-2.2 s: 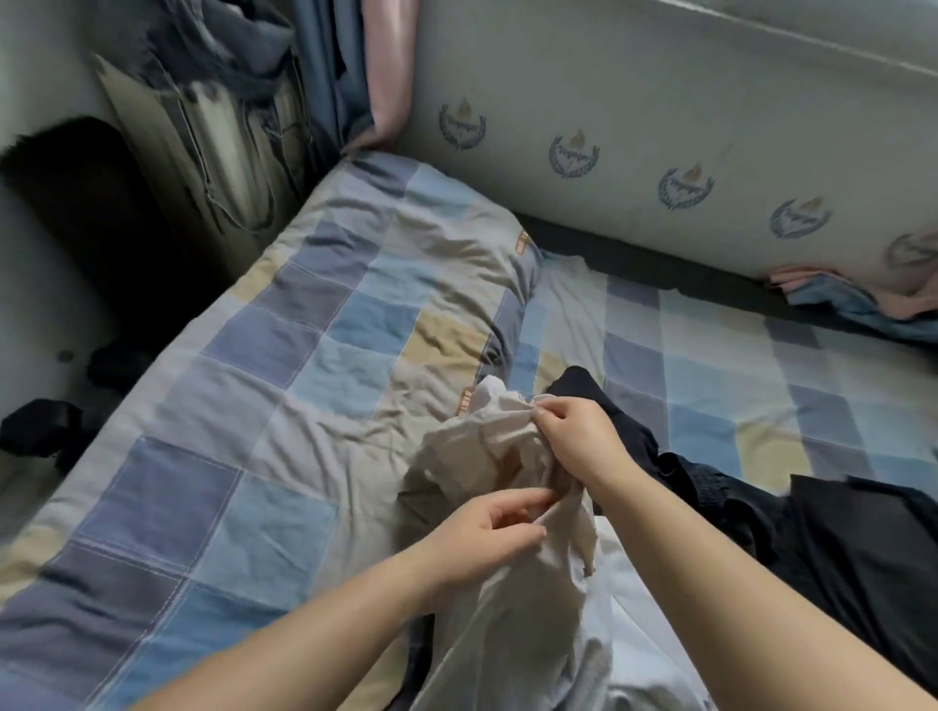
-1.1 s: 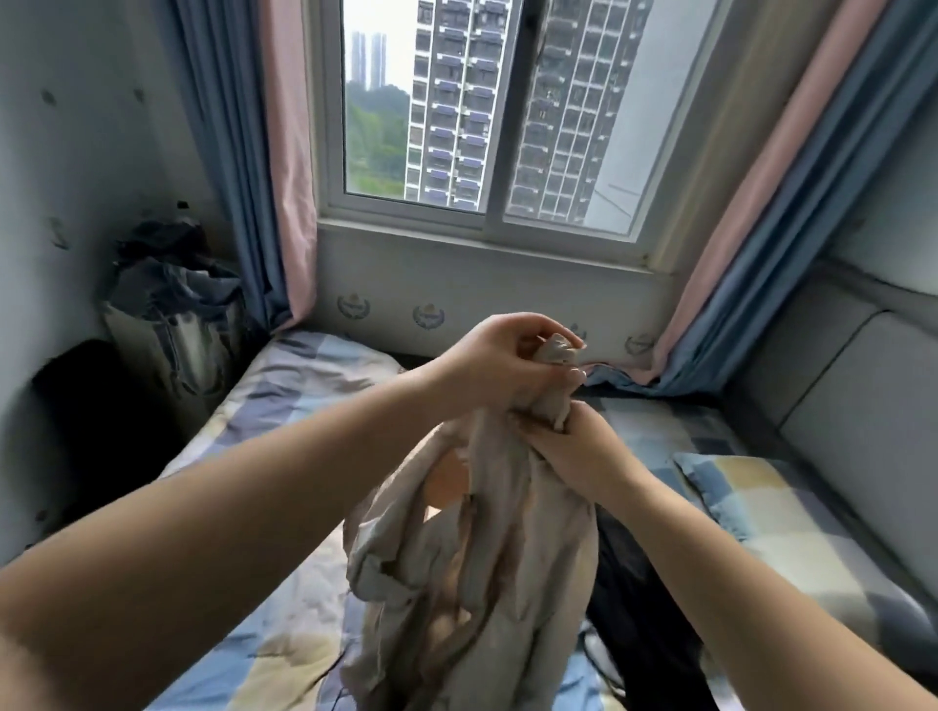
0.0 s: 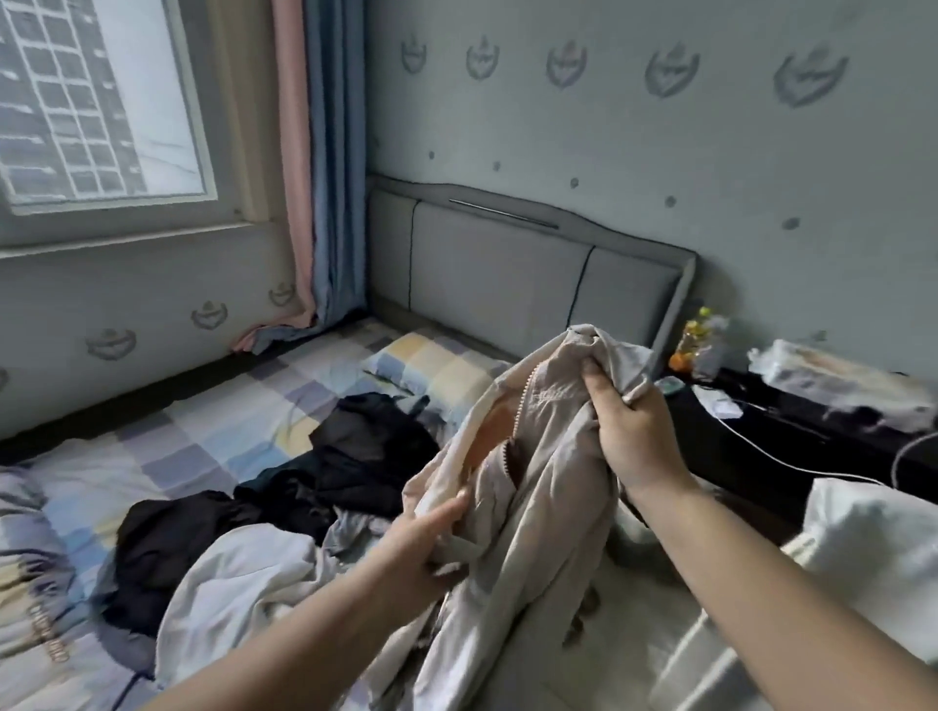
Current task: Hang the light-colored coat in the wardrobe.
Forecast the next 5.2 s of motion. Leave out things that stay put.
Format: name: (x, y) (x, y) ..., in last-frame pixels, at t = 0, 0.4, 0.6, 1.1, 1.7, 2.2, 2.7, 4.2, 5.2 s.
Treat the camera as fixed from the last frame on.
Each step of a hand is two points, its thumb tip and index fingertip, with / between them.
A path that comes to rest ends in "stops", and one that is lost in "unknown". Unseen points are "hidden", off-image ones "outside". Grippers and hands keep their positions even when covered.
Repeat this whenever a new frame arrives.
light gray zip-up coat: (520, 520) (853, 576) outside outside outside hidden hidden hidden hidden
left hand: (478, 499)/(467, 500) (724, 469)/(753, 483) (901, 474)/outside outside outside outside unknown
right hand: (581, 359)/(565, 380) outside outside outside unknown

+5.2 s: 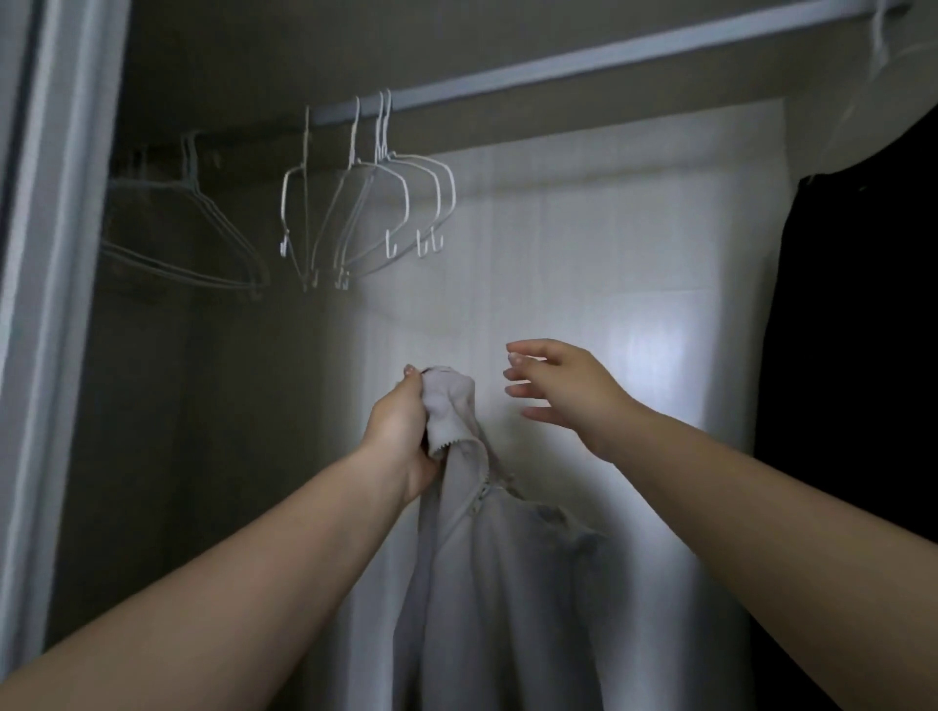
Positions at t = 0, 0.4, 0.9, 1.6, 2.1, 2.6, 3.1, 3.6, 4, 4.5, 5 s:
light gray zip-up coat: (491, 572) (429, 469) (376, 447) (392, 502) (424, 664) outside outside outside outside outside outside
white wire hanger: (410, 205) (410, 205) (382, 196) (435, 221) (493, 394) (506, 500) (479, 536) (473, 547) (476, 559) (401, 566) (473, 545)
left hand: (414, 369)/(453, 380) (375, 287)/(416, 312) (332, 270)/(367, 291) (347, 320)/(377, 331) (357, 432)/(369, 442) (340, 527)/(339, 509) (374, 521)/(385, 516) (427, 471)/(430, 483) (429, 479)/(429, 495) (392, 526)/(395, 544) (455, 542)/(447, 538)
right hand: (513, 354)/(504, 348) (426, 170)/(431, 188) (423, 172)/(401, 184) (568, 234)/(542, 247) (699, 394)/(666, 403) (722, 500)/(690, 512) (673, 514)/(647, 533) (627, 620)/(621, 574) outside outside (590, 653)/(621, 668)

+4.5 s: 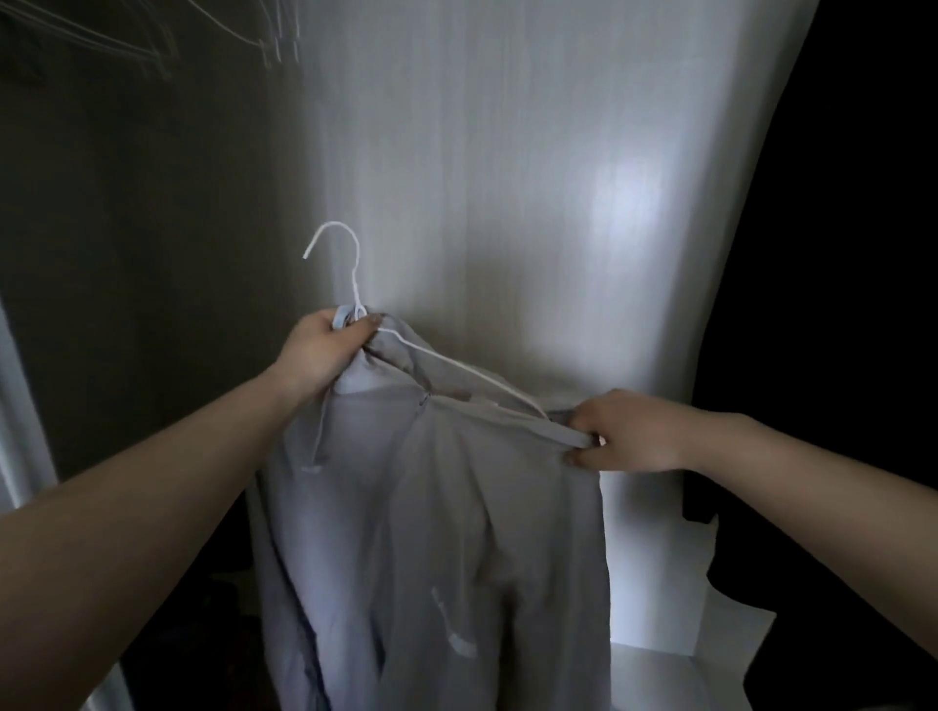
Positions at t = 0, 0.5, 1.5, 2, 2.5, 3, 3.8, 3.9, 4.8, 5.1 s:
light gray zip-up coat: (440, 535) (451, 511) (518, 419) (562, 369) (567, 353) (585, 295) outside outside outside outside
white wire hanger: (388, 352) (457, 325) (549, 189) (579, 127) (560, 151) (610, 27) outside outside hidden hidden
left hand: (376, 316)/(380, 332) (440, 326)/(432, 325) (442, 211)/(406, 261) (456, 178)/(424, 232) (439, 184)/(462, 151) (491, 149)/(491, 164) outside outside outside (599, 59)/(617, 61)
right hand: (564, 456)/(584, 454) (566, 405)/(592, 412) (684, 267)/(709, 283) (719, 160)/(707, 158) (719, 223)/(706, 247) (779, 122)/(768, 141) outside outside outside outside

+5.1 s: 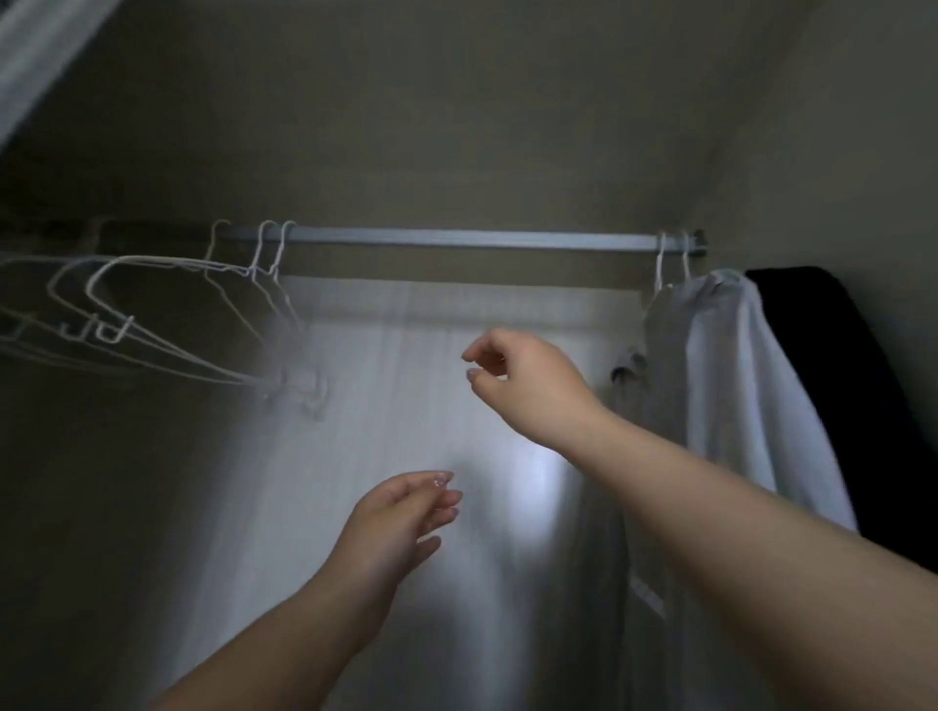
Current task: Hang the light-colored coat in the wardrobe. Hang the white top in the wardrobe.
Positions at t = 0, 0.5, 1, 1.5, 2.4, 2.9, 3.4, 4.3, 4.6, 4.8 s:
left hand: (439, 478)/(455, 481) outside unknown
right hand: (468, 367)/(461, 355) outside unknown

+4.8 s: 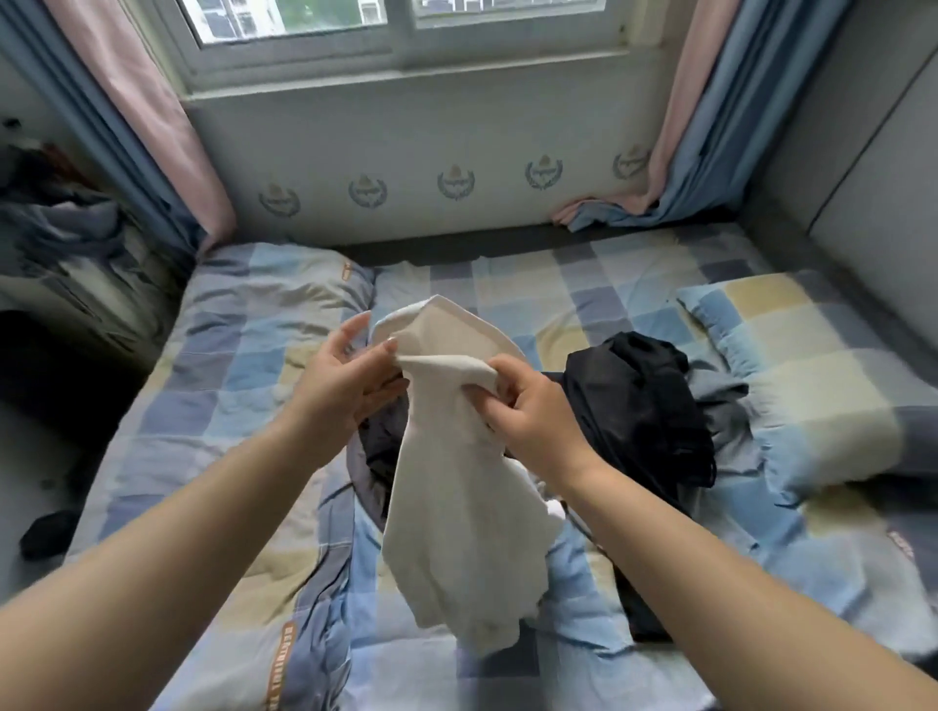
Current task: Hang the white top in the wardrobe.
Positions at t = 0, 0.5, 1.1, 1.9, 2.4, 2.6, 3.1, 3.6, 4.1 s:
white top: (466, 491) (428, 585) (216, 532) hidden hidden hidden hidden hidden hidden
left hand: (402, 339)/(377, 315) (392, 271)/(405, 255) (131, 51)/(173, 88) unknown
right hand: (468, 392)/(472, 391) (245, 200)/(226, 152) (454, 448)/(449, 440) unknown

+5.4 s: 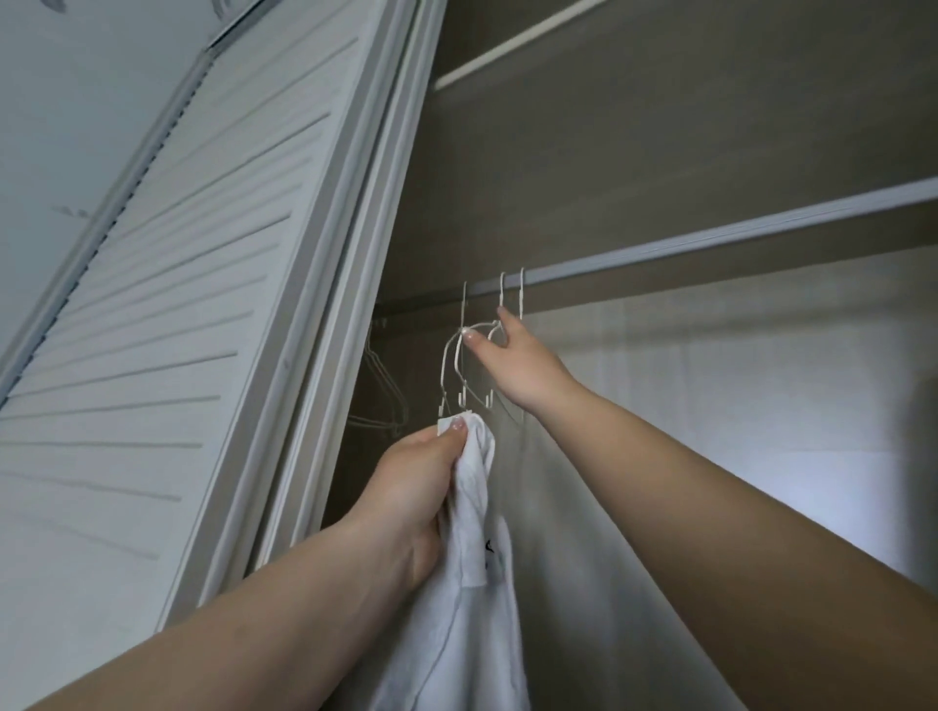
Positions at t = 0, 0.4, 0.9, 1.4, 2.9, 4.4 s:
white top: (462, 601) (467, 573) (512, 610) outside outside outside
white wire hanger: (510, 359) (513, 349) (578, 322) (686, 551) outside outside
left hand: (467, 424)/(495, 434) (464, 409)/(491, 416) (531, 454)/(538, 462) (539, 558)/(562, 550) (524, 705)/outside (499, 675)/outside
right hand: (463, 327)/(495, 302) (499, 332)/(485, 328) (615, 357)/(587, 324) (894, 558)/(791, 508) outside outside

